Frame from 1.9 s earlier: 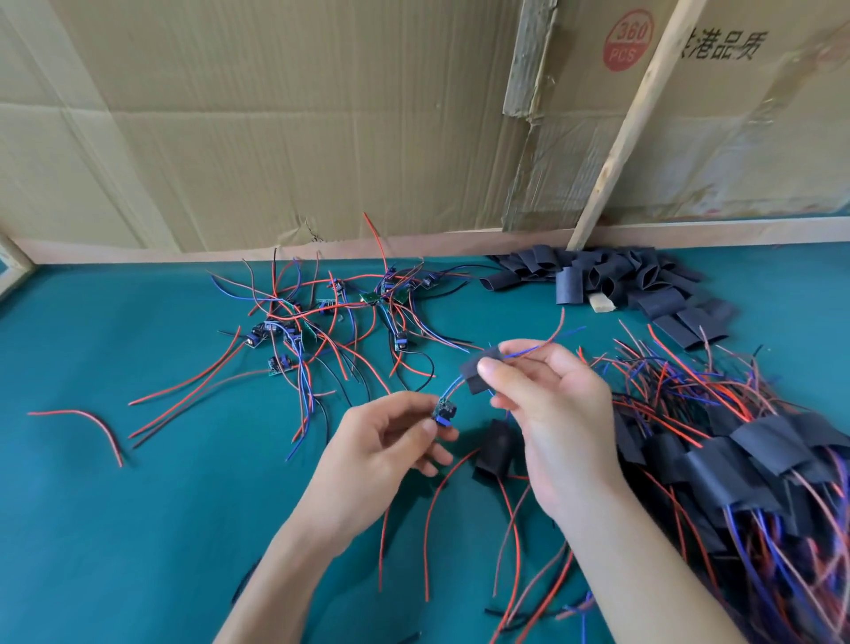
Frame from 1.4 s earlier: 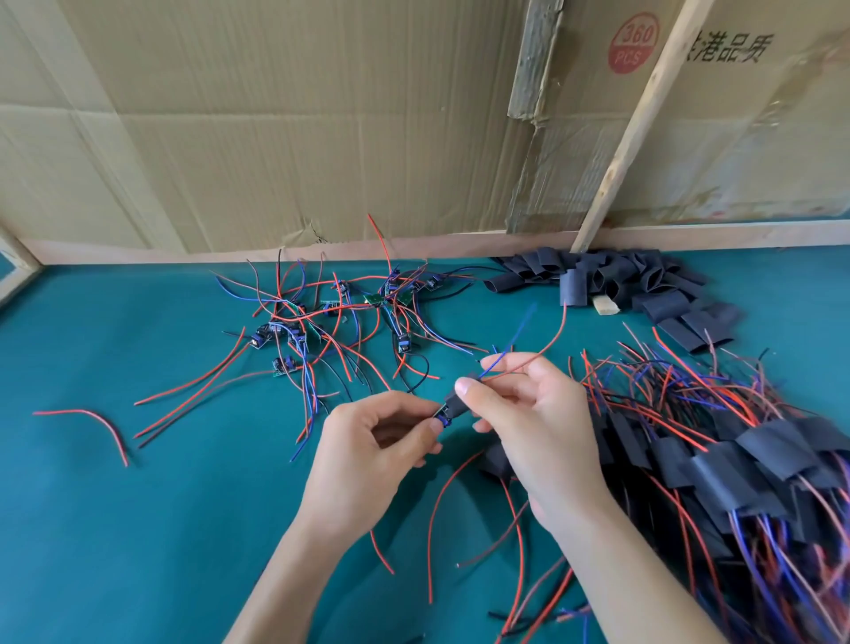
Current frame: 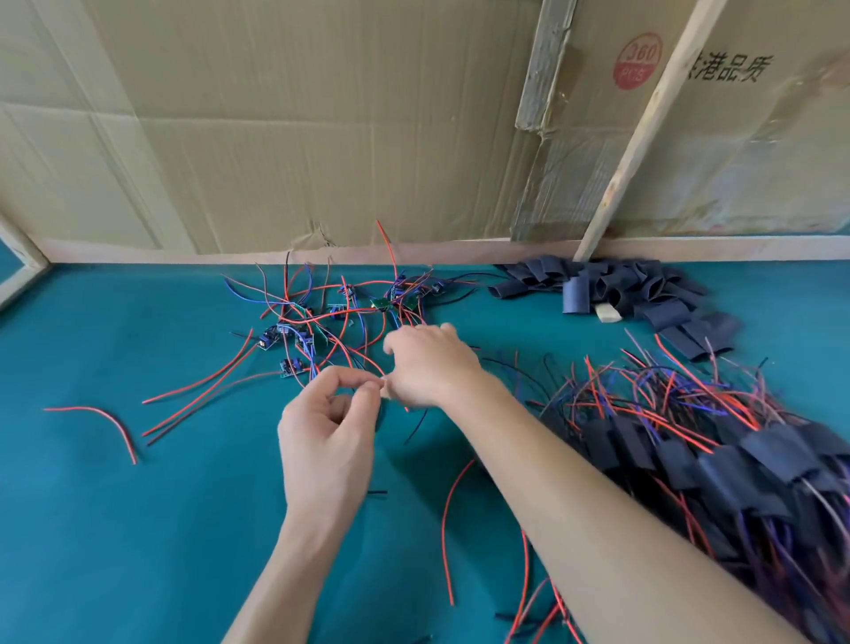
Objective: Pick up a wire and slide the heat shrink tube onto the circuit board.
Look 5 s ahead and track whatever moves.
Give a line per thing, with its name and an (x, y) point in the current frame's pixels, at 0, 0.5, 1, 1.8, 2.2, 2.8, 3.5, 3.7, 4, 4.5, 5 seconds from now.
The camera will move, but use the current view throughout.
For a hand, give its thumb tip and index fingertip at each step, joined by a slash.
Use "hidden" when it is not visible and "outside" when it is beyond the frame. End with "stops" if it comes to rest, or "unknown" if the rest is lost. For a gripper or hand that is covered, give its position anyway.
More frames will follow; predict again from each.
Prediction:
small circuit board with wires: (409, 353) (410, 372) (391, 442) (376, 431) (390, 439) (385, 441) (394, 439) (396, 443) (398, 447) (401, 454) hidden
black heat shrink tube: (510, 289) (510, 289) (514, 287) (519, 284) (440, 383) (449, 400) (517, 346) (530, 337) (521, 342) (500, 361) (456, 393)
left hand: (369, 393)/(378, 396) (413, 392)/(441, 400) (410, 401)/(414, 409) (394, 386)/(418, 381) (406, 397)/(425, 377) (399, 396)/(419, 383) (416, 404)/(427, 394) (420, 407)/(431, 397) (416, 413)/(435, 408) (426, 424)/(448, 423) (428, 437)/(452, 404)
right hand: (380, 381)/(391, 358) (442, 386)/(422, 382) (484, 298)/(480, 298) (503, 281)/(509, 280) (416, 402)/(423, 352) (456, 388)/(460, 380) (528, 343)/(526, 346) (545, 334)/(544, 337) (531, 339)/(532, 341) (509, 362)/(506, 346) (451, 387)/(475, 381)

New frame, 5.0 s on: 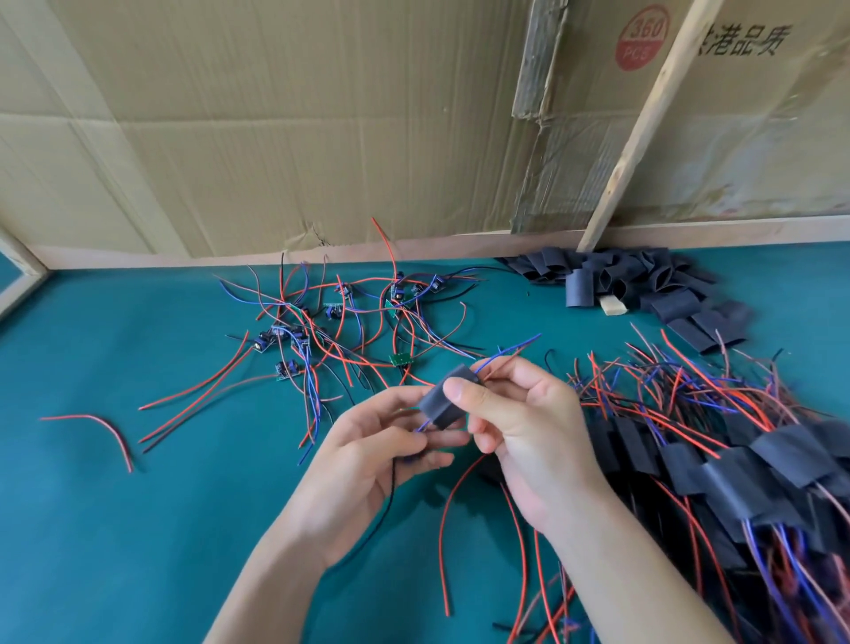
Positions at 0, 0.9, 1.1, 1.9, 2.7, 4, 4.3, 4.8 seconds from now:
small circuit board with wires: (401, 359) (401, 359) (401, 359) hidden (409, 438) hidden hidden hidden
black heat shrink tube: (579, 288) (579, 288) (579, 288) (579, 288) (579, 288) (435, 406) (431, 406) (479, 347)
left hand: (423, 441)/(448, 406) (434, 421)/(421, 421) (429, 430)/(411, 424) (420, 431)/(422, 426) (410, 402)/(432, 400) (407, 386)/(425, 428) (415, 389)/(457, 403) (452, 411)/(408, 471)
right hand: (444, 390)/(470, 383) (450, 372)/(469, 385) (440, 376)/(458, 390) (398, 368)/(388, 351) (420, 418)/(435, 419) (427, 402)/(461, 400) (410, 443)/(454, 408) (476, 339)/(482, 329)

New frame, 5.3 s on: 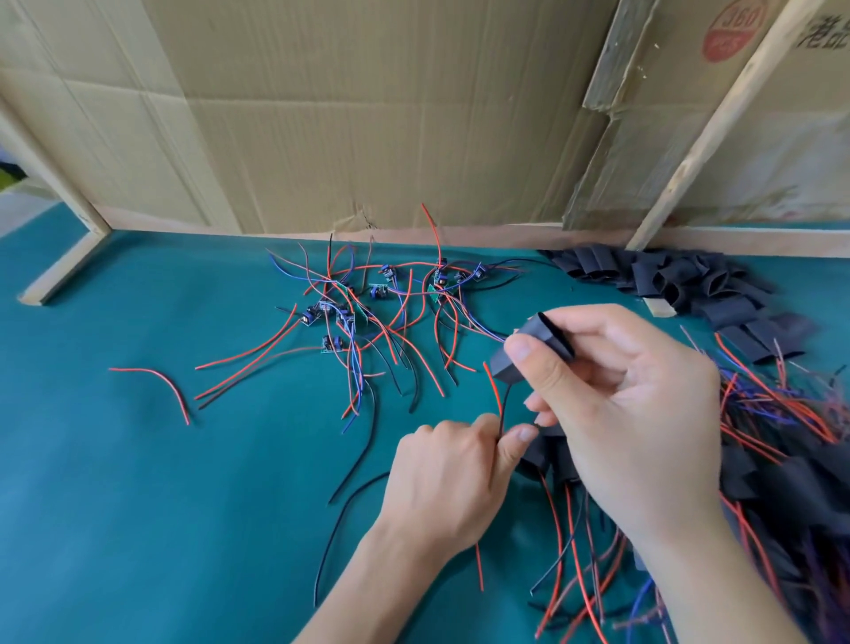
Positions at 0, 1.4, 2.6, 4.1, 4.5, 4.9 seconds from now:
black heat shrink tube: (529, 349) (592, 349) (504, 375) (644, 448) stops
small circuit board with wires: hidden hidden hidden (463, 319) (482, 315) (436, 364)
left hand: (523, 428)/(481, 446) (492, 422)/(507, 407) (489, 389)/(493, 388) (457, 402)/(467, 396) (443, 357)/(470, 368) (449, 367)/(476, 370)
right hand: (519, 337)/(534, 335) (593, 333)/(602, 345) (507, 369)/(505, 363) (523, 327)/(522, 338) (511, 340)/(483, 337) (510, 399)/(495, 383)

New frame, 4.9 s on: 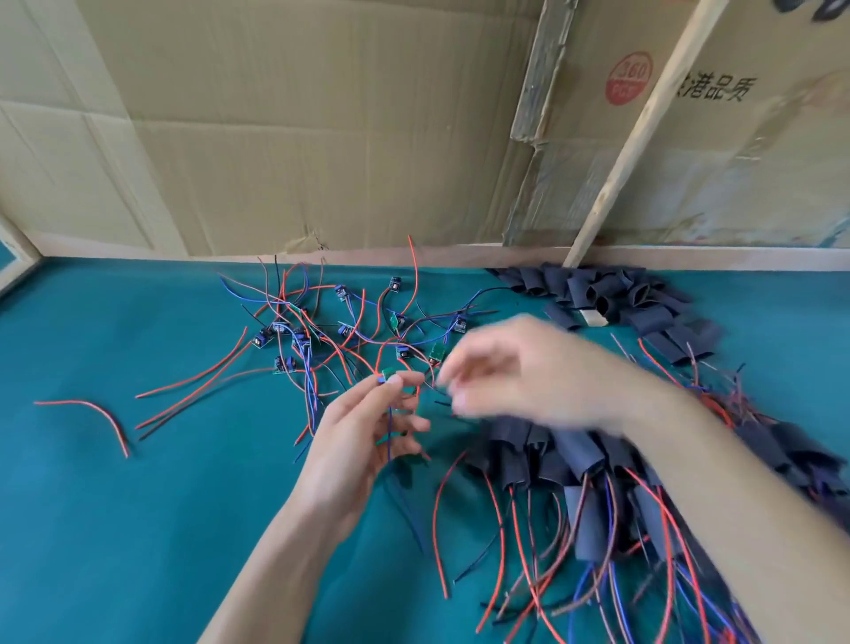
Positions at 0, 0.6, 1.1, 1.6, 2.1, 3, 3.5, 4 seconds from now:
small circuit board with wires: (388, 380) (373, 386) (383, 423) (390, 442) (391, 439) (430, 411) (432, 424) hidden
black heat shrink tube: hidden hidden (550, 295) (487, 315) (456, 336) (457, 380) (452, 394) (438, 395)
left hand: (400, 382)/(426, 384) (369, 368)/(426, 373) (394, 404)/(412, 447) (406, 430)/(397, 474) (405, 423)/(412, 469) (429, 432)/(440, 384) (424, 440)/(430, 376) (429, 412)/(439, 378)
right hand: (455, 409)/(443, 394) (546, 318)/(566, 311) (546, 297)/(548, 281) (489, 313)/(501, 309) (460, 329)/(468, 324) (458, 372)/(470, 359) (452, 386)/(463, 378) (432, 389)/(432, 403)

